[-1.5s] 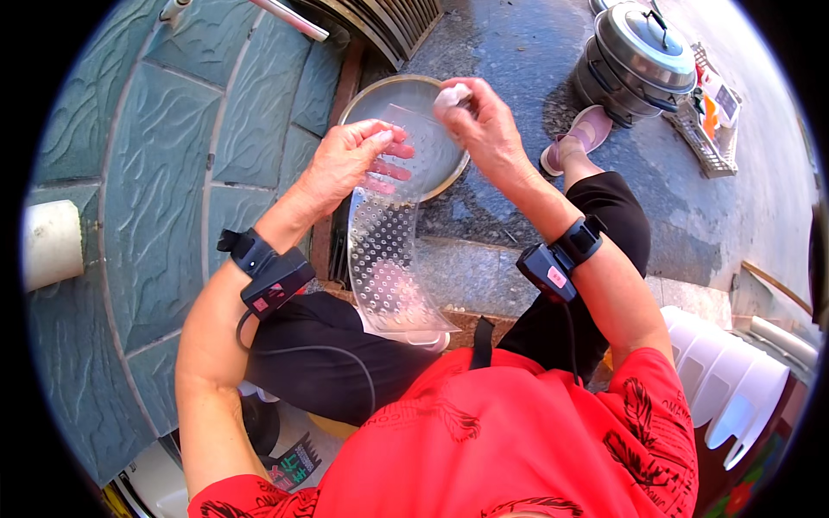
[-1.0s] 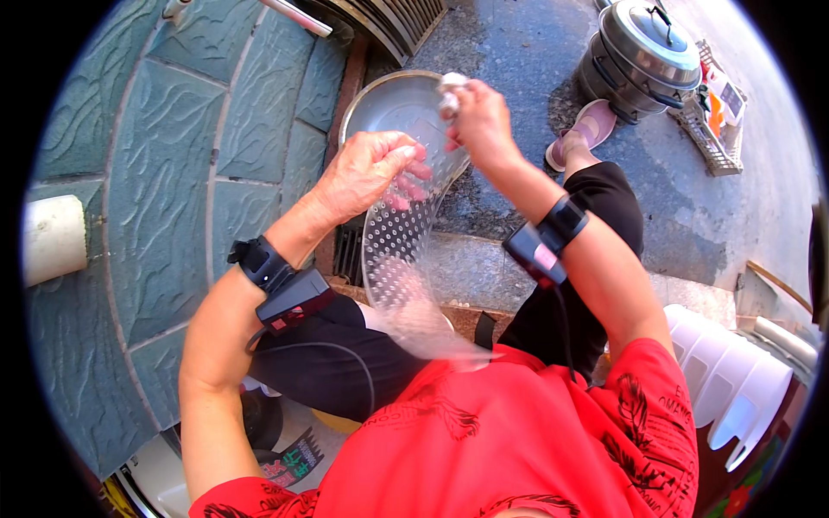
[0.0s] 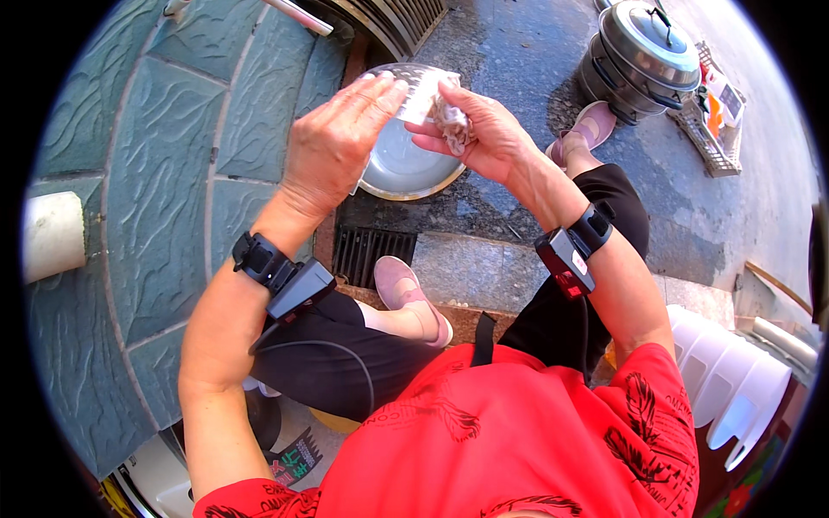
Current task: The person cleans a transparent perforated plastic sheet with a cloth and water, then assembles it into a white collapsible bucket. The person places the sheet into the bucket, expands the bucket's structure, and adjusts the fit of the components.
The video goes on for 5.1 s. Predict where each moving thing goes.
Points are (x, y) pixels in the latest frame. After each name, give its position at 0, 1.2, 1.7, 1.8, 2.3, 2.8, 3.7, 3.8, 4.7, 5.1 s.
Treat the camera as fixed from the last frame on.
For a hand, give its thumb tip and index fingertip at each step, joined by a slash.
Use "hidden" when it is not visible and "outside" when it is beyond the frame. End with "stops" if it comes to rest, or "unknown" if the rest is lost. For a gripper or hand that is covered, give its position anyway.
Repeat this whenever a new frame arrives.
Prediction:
transparent perforated plastic sheet: (404, 88) (362, 83) (367, 83) (341, 77) (299, 110) (307, 95) (345, 80) (356, 77) (357, 79) (347, 65)
small pale cloth: (452, 123) (443, 51) (464, 54) (446, 85) (441, 143) (430, 109) (382, 95) (408, 59) (423, 102) (445, 81)
left hand: (374, 119)/(401, 86) (386, 75)/(399, 61) (385, 74)/(401, 62) (354, 72)/(373, 57) (309, 102)/(337, 92) (319, 81)/(341, 72) (366, 73)/(392, 69) (376, 76)/(408, 72) (318, 54)/(339, 28) (333, 62)/(358, 40)
right hand: (444, 86)/(430, 93) (441, 57)/(432, 49) (455, 62)/(447, 62) (438, 102)/(438, 99) (441, 156)/(438, 147) (425, 97)/(422, 113) (389, 71)/(388, 54) (416, 51)/(400, 63) (410, 99)/(401, 98) (460, 51)/(433, 51)

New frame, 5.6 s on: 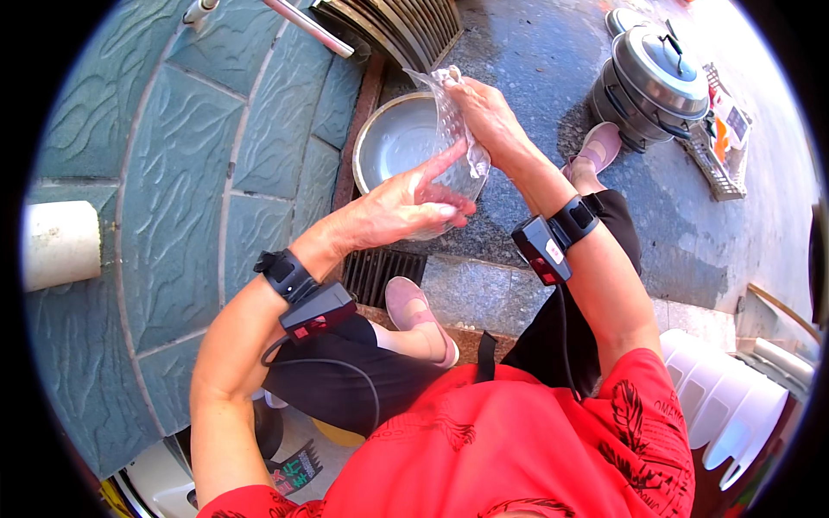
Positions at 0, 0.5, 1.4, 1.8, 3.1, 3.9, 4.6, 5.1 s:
transparent perforated plastic sheet: (449, 149) (419, 177) (416, 156) (413, 139) (423, 96) (434, 102) (422, 112) (416, 121)
small pale cloth: (464, 127) (432, 119) (460, 128) (487, 131) (501, 127) (485, 110) (479, 114) (475, 113)
left hand: (459, 215)/(463, 146) (436, 159)/(441, 129) (396, 171)/(416, 131) (402, 152)/(409, 149) (400, 110)/(413, 114) (392, 131)/(411, 135) (387, 99)/(405, 90) (386, 92)/(403, 91)
right hand: (449, 84)/(437, 87) (418, 130)/(414, 100) (453, 103)/(438, 88) (491, 85)/(479, 83) (502, 86)/(492, 84) (502, 64)/(465, 64) (474, 82)/(455, 76) (478, 80)/(453, 74)

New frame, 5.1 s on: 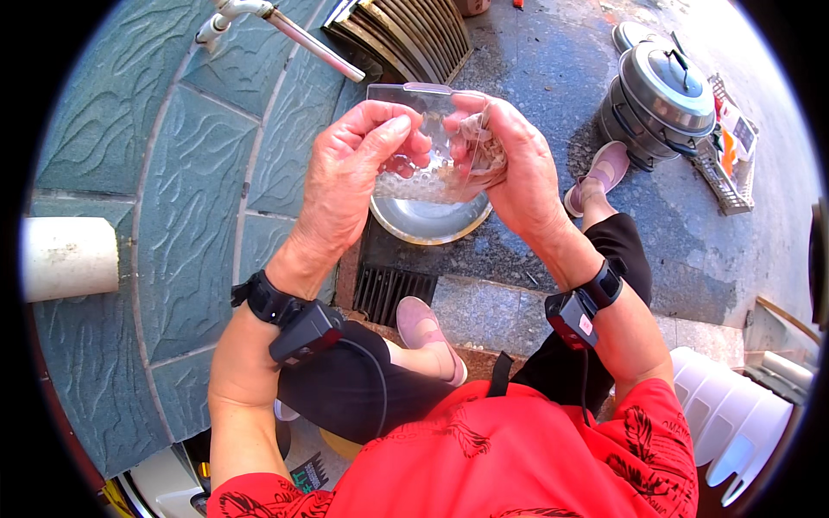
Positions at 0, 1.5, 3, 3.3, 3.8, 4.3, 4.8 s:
transparent perforated plastic sheet: (427, 153) (438, 197) (434, 201) (435, 209) (437, 209) (437, 189) (432, 181)
small pale cloth: (484, 145) (462, 192) (463, 145) (459, 142) (462, 145) (500, 171) (496, 178)
left hand: (398, 125)/(415, 123) (447, 170)/(430, 181) (434, 157)/(425, 173) (444, 163)/(433, 180) (445, 163)/(437, 182) (428, 144)/(423, 166) (421, 144)/(418, 158)
right hand: (488, 112)/(463, 105) (470, 133)/(450, 134) (452, 156)/(458, 140) (451, 149)/(460, 136) (452, 152)/(460, 137) (497, 119)/(491, 123) (493, 123)/(486, 129)

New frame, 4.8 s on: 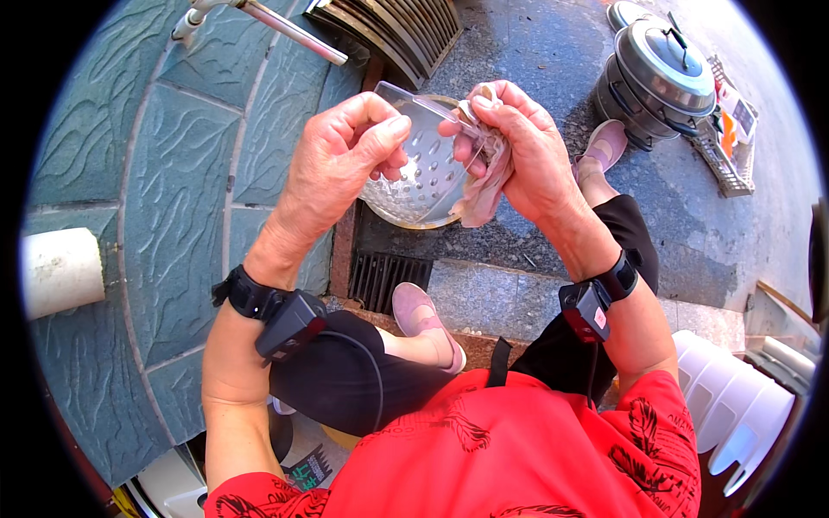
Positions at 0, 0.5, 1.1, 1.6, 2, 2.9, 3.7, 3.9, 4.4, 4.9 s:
transparent perforated plastic sheet: (417, 163) (413, 184) (399, 176) (412, 195) (392, 159) (417, 188) (397, 164) (396, 160) (400, 171) (406, 158)
small pale cloth: (487, 158) (468, 181) (461, 197) (459, 198) (486, 162) (444, 132) (488, 141) (475, 152) (450, 134) (479, 162)
left hand: (403, 124)/(401, 139) (424, 140)/(410, 158) (403, 128)/(389, 151) (419, 141)/(407, 163) (379, 108)/(368, 134) (423, 147)/(407, 164) (382, 117)/(378, 136) (376, 110)/(374, 129) (397, 122)/(390, 142) (388, 110)/(385, 130)
right hand: (481, 99)/(474, 105) (459, 130)/(440, 136) (456, 139)/(438, 145) (459, 129)/(440, 139) (491, 102)/(476, 101) (442, 142)/(448, 128) (479, 95)/(474, 94) (458, 115)/(455, 109) (436, 137)/(440, 129) (474, 99)/(468, 103)

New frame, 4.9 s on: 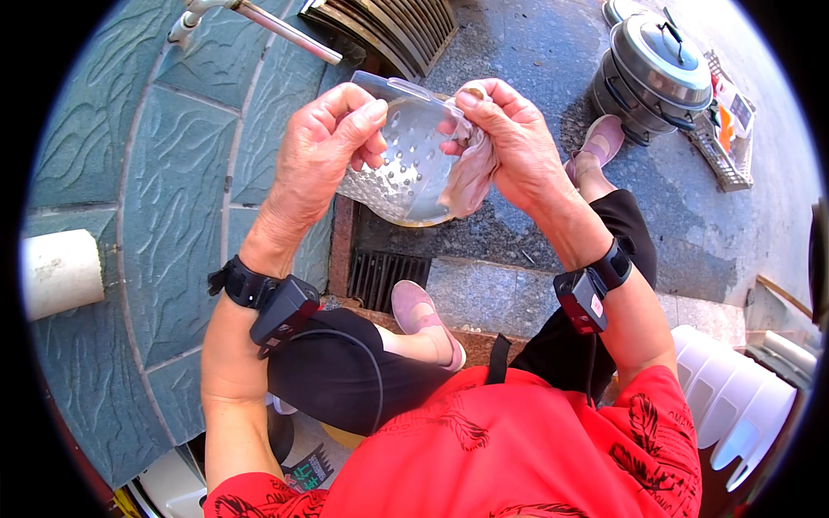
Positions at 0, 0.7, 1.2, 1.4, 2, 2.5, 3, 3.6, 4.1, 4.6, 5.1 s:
transparent perforated plastic sheet: (399, 155) (360, 151) (394, 155) (407, 163) (424, 156) (418, 145) (413, 164) (416, 173) (427, 162) (417, 148) (415, 118)
small pale cloth: (473, 158) (483, 148) (451, 150) (468, 163) (476, 151) (503, 118) (412, 151) (422, 99) (444, 80) (443, 91) (483, 112)
left hand: (380, 107)/(378, 127) (336, 100)/(338, 118) (372, 101)/(376, 120) (396, 111)/(397, 129) (407, 132)/(427, 127) (415, 150)/(426, 142) (415, 141)/(429, 125) (438, 172)/(447, 165) (437, 173)/(450, 158) (416, 137)/(434, 125) (405, 124)/(424, 107)
right hand: (466, 95)/(460, 100) (491, 87)/(477, 94) (433, 120)/(436, 115) (451, 105)/(446, 120) (473, 90)/(465, 100) (526, 62)/(508, 51) (408, 168)/(395, 139) (428, 112)/(422, 84) (451, 90)/(445, 66) (445, 106)/(441, 83) (477, 80)/(459, 75)

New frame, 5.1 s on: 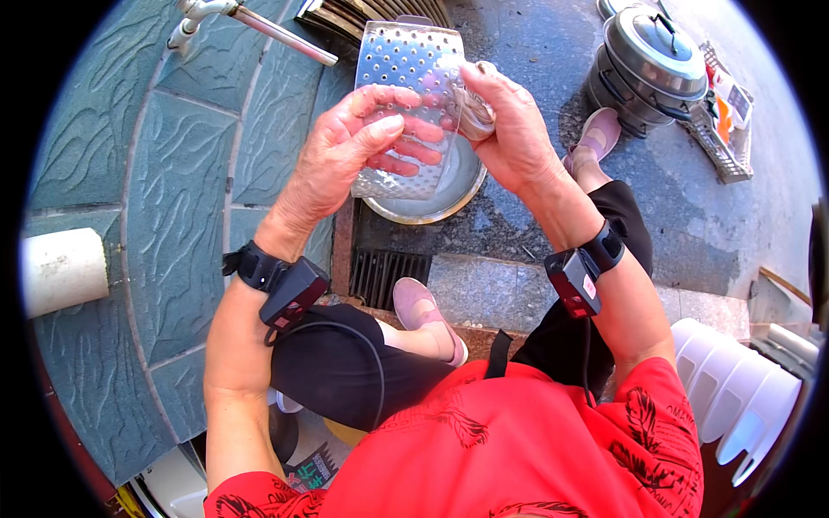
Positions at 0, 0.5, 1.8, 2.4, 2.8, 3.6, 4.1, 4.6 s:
transparent perforated plastic sheet: (408, 114) (412, 100) (397, 98) (392, 108) (390, 113) (392, 86) (399, 89) (428, 154)
small pale cloth: (474, 106) (473, 100) (460, 104) (454, 112) (450, 122) (406, 157) (406, 125) hidden
left hand: (398, 119)/(417, 103) (376, 95)/(397, 90) (339, 82)/(382, 108) (330, 75)/(367, 71) (316, 73)/(364, 90) (349, 106)/(386, 72) (353, 114)/(385, 97) (404, 167)/(426, 152)
right hand: (467, 75)/(450, 71) (462, 85)/(449, 73) (439, 107)/(428, 93) (431, 122)/(420, 113) (427, 132)/(421, 121) (421, 169)/(402, 151) (408, 145)/(395, 111) (468, 92)/(447, 55)

